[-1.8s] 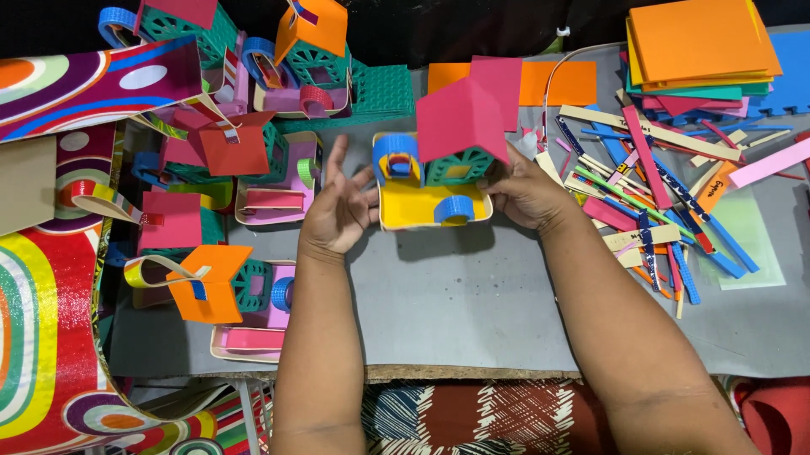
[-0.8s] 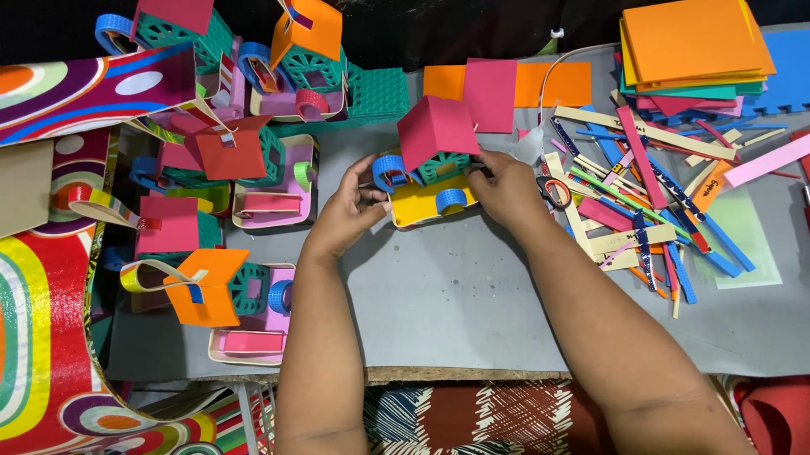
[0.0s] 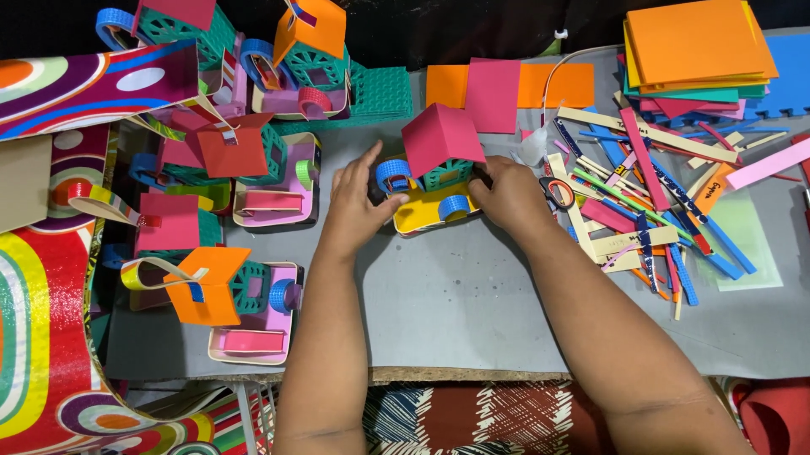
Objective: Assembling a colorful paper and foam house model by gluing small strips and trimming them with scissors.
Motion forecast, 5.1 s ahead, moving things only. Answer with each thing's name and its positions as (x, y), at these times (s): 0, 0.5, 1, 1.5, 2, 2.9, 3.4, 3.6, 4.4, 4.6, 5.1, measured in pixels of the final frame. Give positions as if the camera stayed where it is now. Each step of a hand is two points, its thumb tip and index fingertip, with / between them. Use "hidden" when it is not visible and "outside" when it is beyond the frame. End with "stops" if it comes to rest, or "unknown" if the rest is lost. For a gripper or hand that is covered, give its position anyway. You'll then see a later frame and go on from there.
left hand: (404, 201)/(379, 143) (422, 194)/(391, 152) (413, 190)/(389, 147) (410, 199)/(363, 138) (391, 191)/(384, 159) (416, 188)/(372, 129) (418, 187)/(370, 122) (418, 189)/(373, 122) (378, 184)/(369, 157) (385, 179)/(385, 165) (383, 176)/(384, 163)

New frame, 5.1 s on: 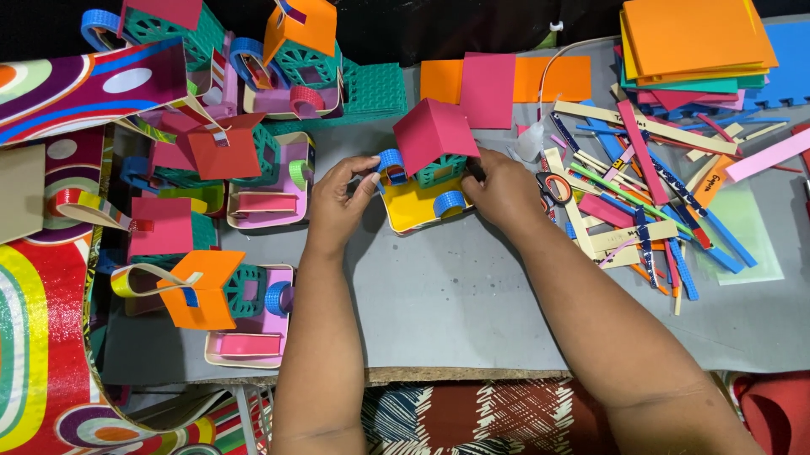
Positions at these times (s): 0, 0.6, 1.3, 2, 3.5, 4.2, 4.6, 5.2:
blue foam strip with attached loop: (391, 166) (389, 167) (387, 175) (387, 175) (387, 175) (387, 175) (389, 172) (291, 136)
white glue bottle: (530, 142) (530, 142) (530, 142) (530, 142) (536, 137) (539, 124) (495, 154) (495, 150)
left hand: (378, 175)/(378, 162) (384, 174)/(388, 159) (348, 163)/(352, 147) (364, 169)/(365, 154) (367, 179)/(361, 161) (401, 217)/(368, 153) (384, 189)/(379, 173) (323, 164)/(329, 149)
right hand: (467, 178)/(467, 161) (468, 177)/(467, 155) (467, 180)/(465, 152) (467, 178)/(464, 154) (514, 145)/(555, 107) (510, 130)/(534, 125) (481, 160)/(494, 152) (477, 158)/(482, 138)

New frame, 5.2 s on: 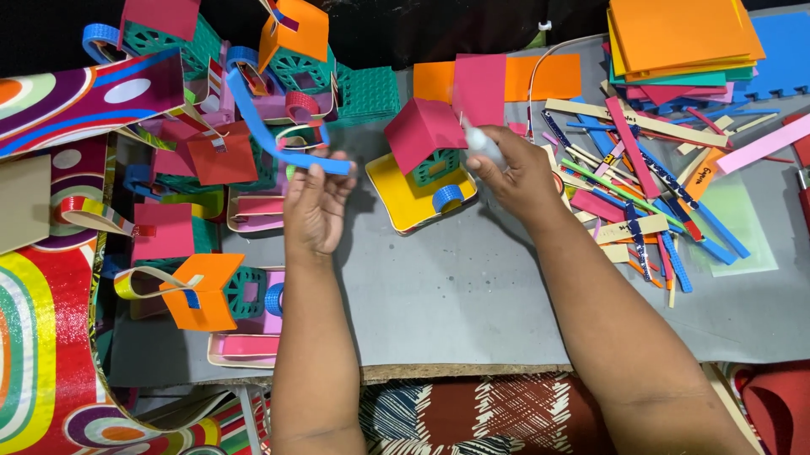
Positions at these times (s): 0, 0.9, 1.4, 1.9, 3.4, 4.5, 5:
blue foam strip with attached loop: (285, 139) (356, 177) stops
white glue bottle: (483, 147) (495, 172) (496, 174) (493, 175) (490, 178) (466, 118) (480, 123)
left hand: (318, 166)/(323, 151) (394, 188)/(388, 184) (402, 195)/(396, 187) (403, 195)/(398, 187) stops
right hand: (467, 155)/(471, 136) (486, 171)/(479, 154) (490, 174)/(485, 159) (485, 176)/(481, 159) (482, 179)/(479, 164) (444, 112)/(453, 111) (451, 121)/(458, 118)

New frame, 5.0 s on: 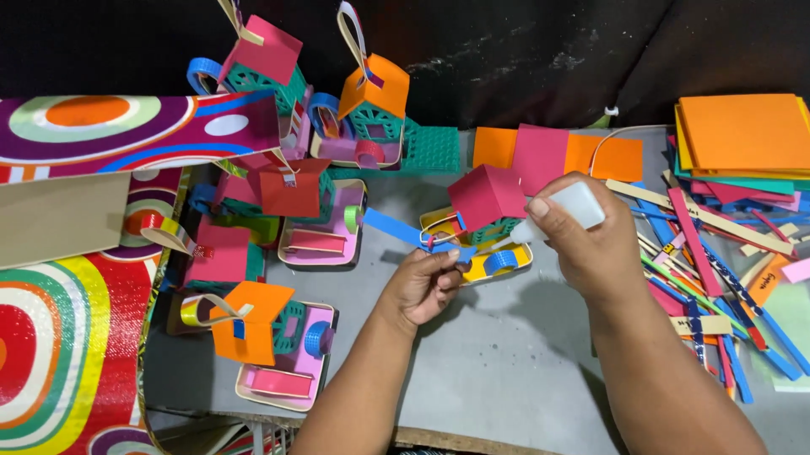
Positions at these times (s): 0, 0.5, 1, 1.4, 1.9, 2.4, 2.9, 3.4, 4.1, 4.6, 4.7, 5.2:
right hand: (530, 203)/(534, 198) (530, 203)/(533, 197) (525, 208)/(532, 198) (521, 214)/(527, 200) (519, 217)/(525, 199) (519, 217)/(527, 199) (516, 219)/(526, 201) (528, 216)/(535, 206) (515, 226)/(521, 217) (527, 221)/(535, 207) stops

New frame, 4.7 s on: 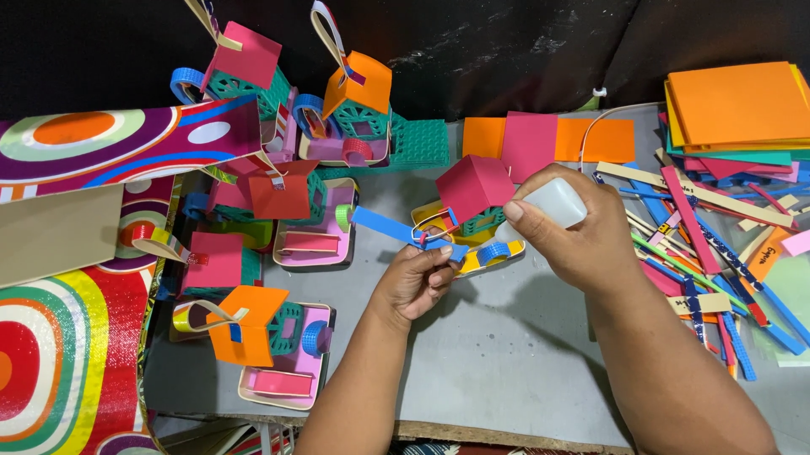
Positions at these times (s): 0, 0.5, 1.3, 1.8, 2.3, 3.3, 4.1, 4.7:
blue foam strip with attached loop: (414, 233) (415, 234) (415, 234) (415, 234) (414, 234) (417, 238) (418, 236) (429, 244)
white glue bottle: (547, 207) (543, 208) (555, 202) (544, 206) (549, 203) (493, 186) (475, 212) (490, 214)
left hand: (451, 250)/(447, 241) (452, 252)/(449, 240) (451, 252)/(447, 240) (450, 253)/(446, 240) (450, 253)/(448, 243) (452, 264)/(447, 241) (432, 248)/(441, 235) (417, 228)/(423, 220)
right hand: (509, 213)/(517, 198) (504, 214)/(513, 199) (516, 207)/(525, 201) (506, 214)/(513, 197) (511, 209)/(519, 198) (489, 185)/(469, 182) (464, 232)/(457, 207) (482, 230)/(471, 208)

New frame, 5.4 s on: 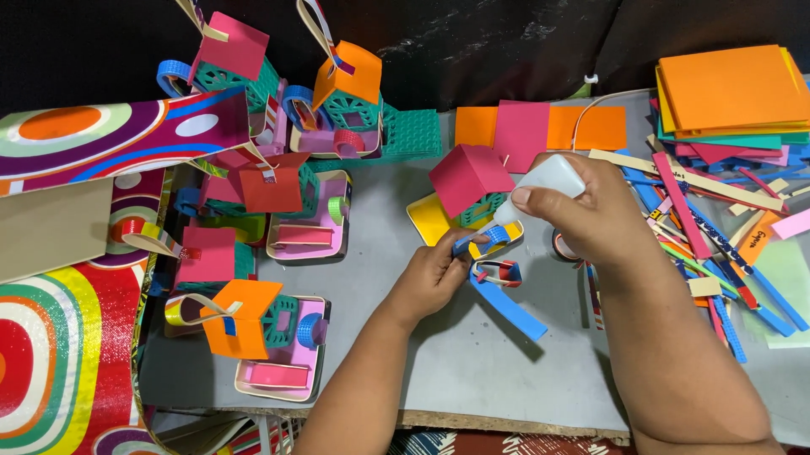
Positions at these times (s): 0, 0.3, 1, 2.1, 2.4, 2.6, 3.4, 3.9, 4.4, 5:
blue foam strip with attached loop: (492, 283) (492, 285) (492, 286) (491, 285) (491, 285) (489, 286) (489, 287) (489, 287) (473, 273) (435, 251)
white glue bottle: (544, 185) (544, 183) (537, 187) (535, 191) (534, 192) (540, 189) (548, 186) (540, 188) (614, 138) (525, 184)
left hand: (461, 265)/(481, 240) (464, 264)/(481, 243) (465, 266)/(481, 246) (466, 267)/(480, 246) (466, 266)/(480, 247) (467, 266)/(480, 246) (465, 267)/(480, 249) (466, 267)/(478, 251) (451, 245)/(465, 235) (412, 230)/(426, 220)
right hand: (521, 200)/(522, 199) (519, 198)/(523, 195) (511, 203)/(515, 195) (511, 211)/(517, 197) (511, 213)/(518, 198) (517, 207)/(523, 197) (525, 204)/(533, 197) (516, 209)/(524, 198) (623, 130)/(588, 124) (521, 203)/(530, 167)

